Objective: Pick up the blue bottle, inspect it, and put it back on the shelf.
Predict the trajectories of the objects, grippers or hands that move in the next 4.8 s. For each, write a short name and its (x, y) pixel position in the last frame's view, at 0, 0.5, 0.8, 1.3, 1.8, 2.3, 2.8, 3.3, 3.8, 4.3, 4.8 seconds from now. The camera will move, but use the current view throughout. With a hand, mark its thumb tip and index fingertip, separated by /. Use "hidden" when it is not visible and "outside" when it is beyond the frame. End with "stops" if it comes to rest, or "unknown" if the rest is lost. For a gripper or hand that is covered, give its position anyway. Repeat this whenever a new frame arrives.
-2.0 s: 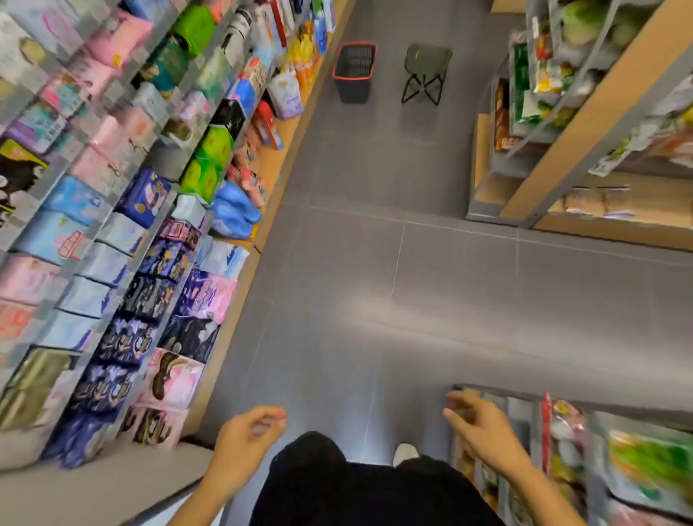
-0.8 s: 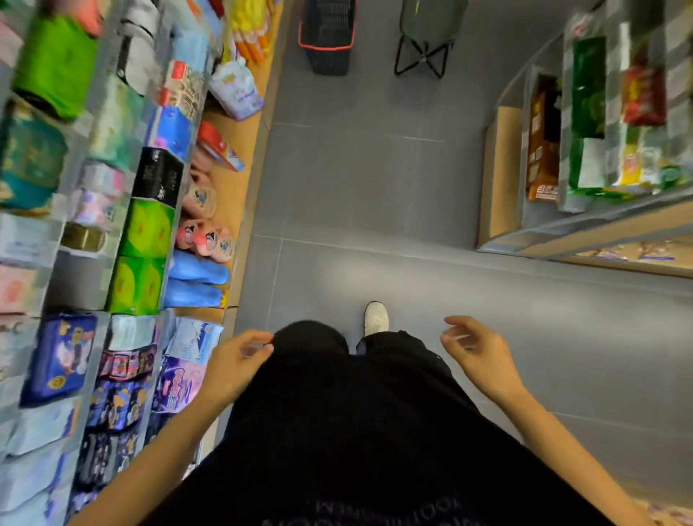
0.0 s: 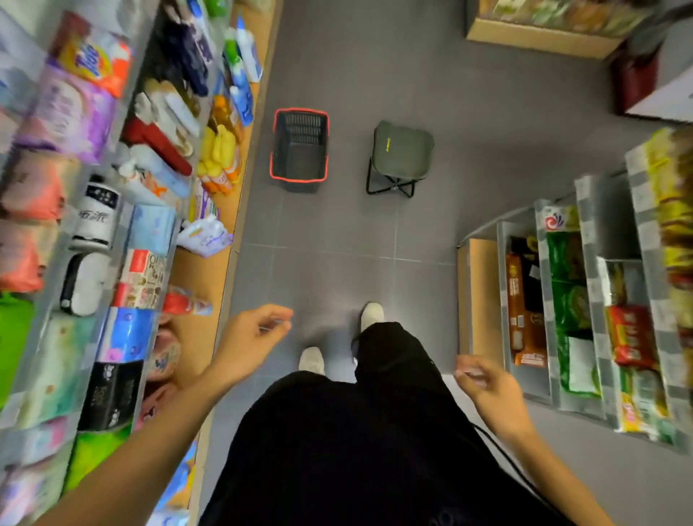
small blue bottle with white cap: (244, 106) (244, 106) (244, 106) (244, 106) (244, 106) (244, 106) (243, 109) (269, 89) (289, 109) (305, 110) (315, 101)
left hand: (286, 326)/(294, 318) (293, 196)/(299, 186) (283, 126)/(286, 125) (261, 11)/(263, 5) (256, 5)/(256, 8) (270, 90)/(268, 87) (256, 116)/(252, 118) (284, 88)/(265, 84) (300, 98)/(286, 98) (310, 106)/(302, 101) (323, 94)/(312, 92)
right hand: (455, 374)/(456, 361) (438, 180)/(436, 173) (402, 83)/(399, 77) outside outside (253, 85)/(234, 74) (246, 102)/(235, 93) (271, 75)/(263, 63) (279, 77)/(281, 84) (306, 79)/(305, 76) (307, 70)/(303, 64)

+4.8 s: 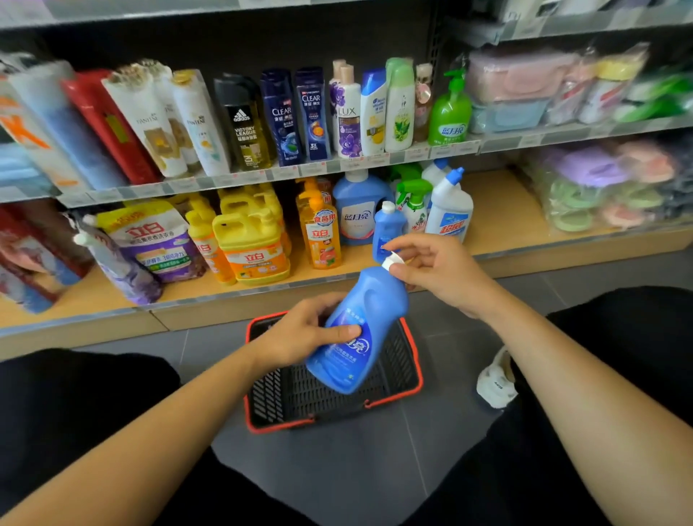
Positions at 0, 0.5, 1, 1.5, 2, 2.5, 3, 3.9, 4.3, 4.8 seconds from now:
small blue bottle with white cap: (358, 326) (350, 290) (340, 287) (341, 252) (332, 252) (345, 281) (350, 295) (338, 286) (351, 282) (347, 280)
left hand: (359, 331)/(365, 307) (346, 287)/(337, 275) (333, 268)/(327, 263) (335, 236)/(328, 235) (307, 254)/(270, 231) (343, 293)/(337, 276) (340, 271)/(346, 261) (345, 273)/(331, 277) (340, 281)/(351, 266) (333, 269)/(331, 249)
right hand: (389, 267)/(386, 249) (361, 321)/(354, 284) (357, 301)/(353, 266) (353, 302)/(355, 253) (356, 264)/(356, 229) (346, 257)/(352, 233) (348, 296)/(354, 266) (339, 306)/(338, 273) (343, 293)/(346, 271) (349, 273)/(353, 256)

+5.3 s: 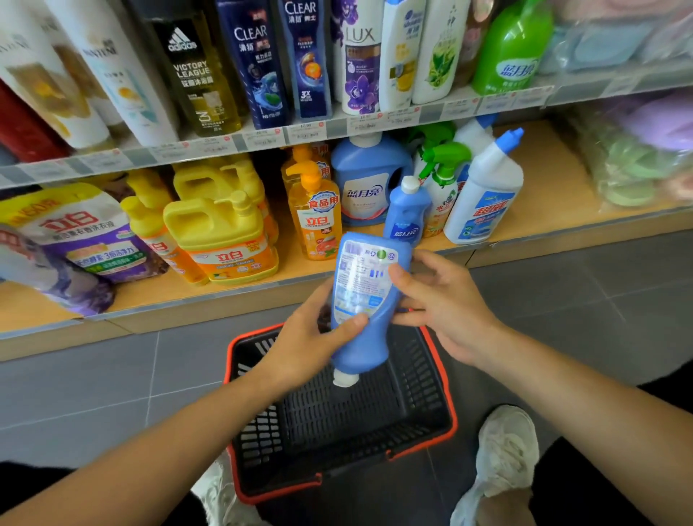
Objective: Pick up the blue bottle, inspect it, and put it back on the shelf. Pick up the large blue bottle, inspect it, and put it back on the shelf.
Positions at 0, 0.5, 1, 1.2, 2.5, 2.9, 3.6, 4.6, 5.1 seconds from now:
small blue bottle with white cap: (366, 304) (357, 279) (369, 286) (365, 298) (344, 310) stops
small blue bottle with white cap: (406, 212) (406, 212) (406, 212) (406, 212) (406, 212) (406, 212) (396, 227) (340, 311) (348, 319)
black shopping basket with red rim: (339, 403) (339, 403) (339, 403) (339, 403) (347, 430) (346, 422) (364, 434) stops
left hand: (367, 322)/(357, 280) (346, 301)/(342, 264) (356, 303)/(350, 261) (356, 303)/(350, 273) (314, 360)/(319, 356) (320, 351)/(324, 346) (335, 346)/(338, 332) (344, 333)/(344, 289) (355, 336)/(354, 287)
right hand: (389, 271)/(386, 257) (368, 314)/(377, 246) (379, 316)/(372, 264) (372, 323)/(367, 279) (352, 319)/(349, 294) (384, 243)/(390, 233) (405, 216)/(407, 203) (378, 281)/(362, 271) (379, 263)/(377, 249)

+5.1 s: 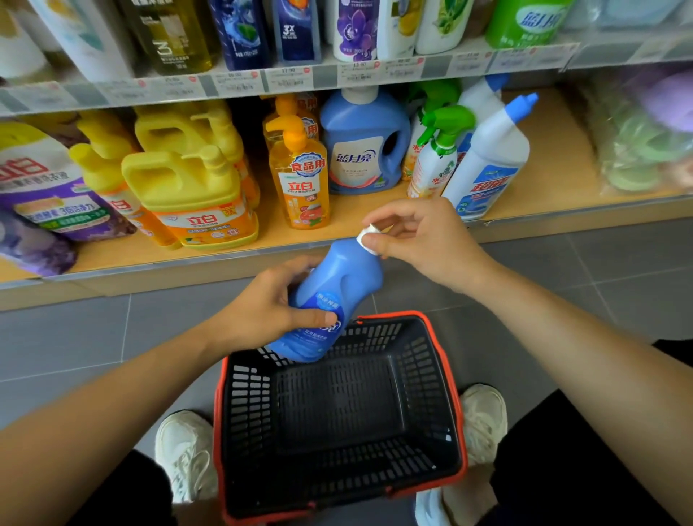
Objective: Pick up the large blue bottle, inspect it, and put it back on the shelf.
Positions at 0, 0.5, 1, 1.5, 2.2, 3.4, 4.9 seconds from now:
small blue bottle with white cap: (327, 298) (317, 264) (307, 253) (311, 254) (313, 238) (309, 254) (349, 273)
left hand: (334, 317)/(336, 264) (326, 281)/(313, 245) (291, 226)/(267, 201) (266, 210)/(271, 219) (307, 250)/(281, 196) (306, 231)/(281, 219) (328, 266)/(340, 234)
right hand: (364, 239)/(363, 224) (347, 277)/(337, 263) (326, 305)/(337, 273) (352, 293)/(349, 250) (342, 270)/(343, 232) (310, 305)/(316, 242) (340, 292)/(341, 237)

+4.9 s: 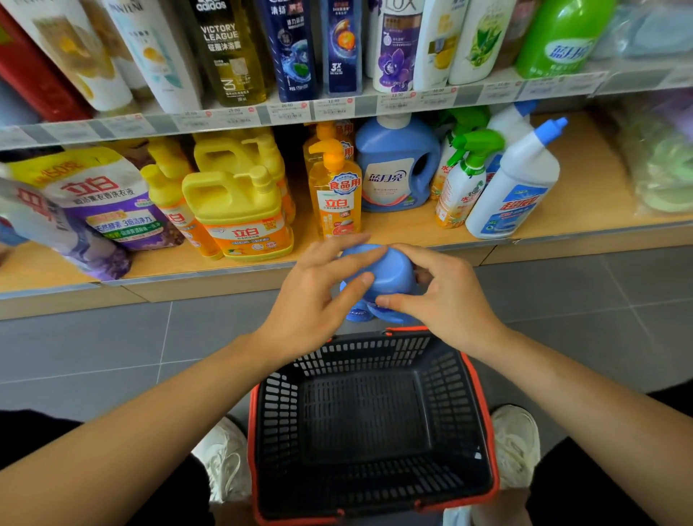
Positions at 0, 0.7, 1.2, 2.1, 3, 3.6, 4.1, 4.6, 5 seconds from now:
small blue bottle with white cap: (386, 282) (388, 290) (389, 259) (311, 276) (313, 320) stops
large blue detergent jug with handle: (395, 164) (395, 164) (395, 164) (395, 164) (388, 170) (387, 180) (432, 200) (442, 306) (412, 372)
left hand: (367, 274)/(378, 246) (353, 270)/(372, 250) (370, 321)/(358, 288) (319, 276)/(309, 249) (312, 325)/(311, 307) (318, 291)/(317, 276) (347, 243)/(347, 227) (367, 258)/(347, 216) (372, 277)/(360, 233)
right hand: (377, 300)/(378, 248) (383, 285)/(386, 233) (409, 237)/(418, 212) (401, 195)/(419, 175) (401, 188)/(414, 185) (388, 197)/(389, 195) (431, 198)/(444, 191) (426, 295)/(483, 275) (426, 334)/(440, 317)

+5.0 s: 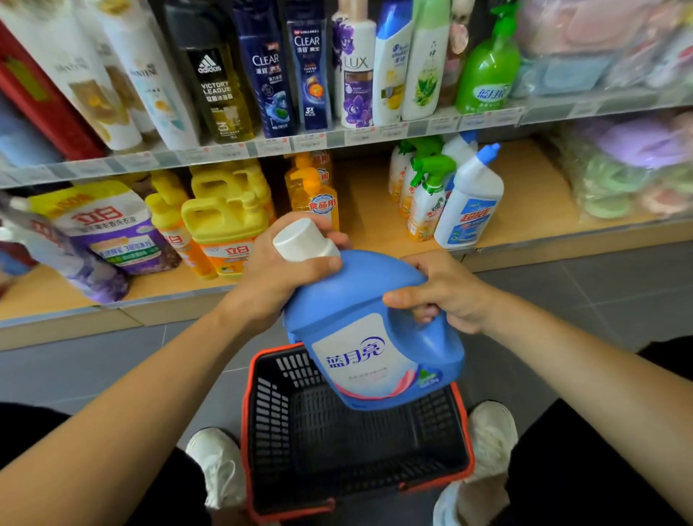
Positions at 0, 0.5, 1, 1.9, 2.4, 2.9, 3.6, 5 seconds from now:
large blue detergent jug with handle: (368, 325) (371, 304) (369, 316) (372, 302) (368, 299) (378, 267) (373, 264) (388, 267)
left hand: (338, 261)/(329, 230) (330, 254)/(315, 250) (342, 261)/(330, 248) (329, 242)/(312, 194) (311, 225)/(321, 201) (348, 284)/(356, 280) (360, 289)/(313, 238) (340, 282)/(337, 281)
right hand: (383, 305)/(398, 297) (361, 310)/(392, 295) (377, 310)/(397, 301) (380, 286)/(399, 290) (383, 268)/(408, 276) (413, 230)/(408, 238) (421, 263)/(416, 267) (423, 249)/(419, 248)

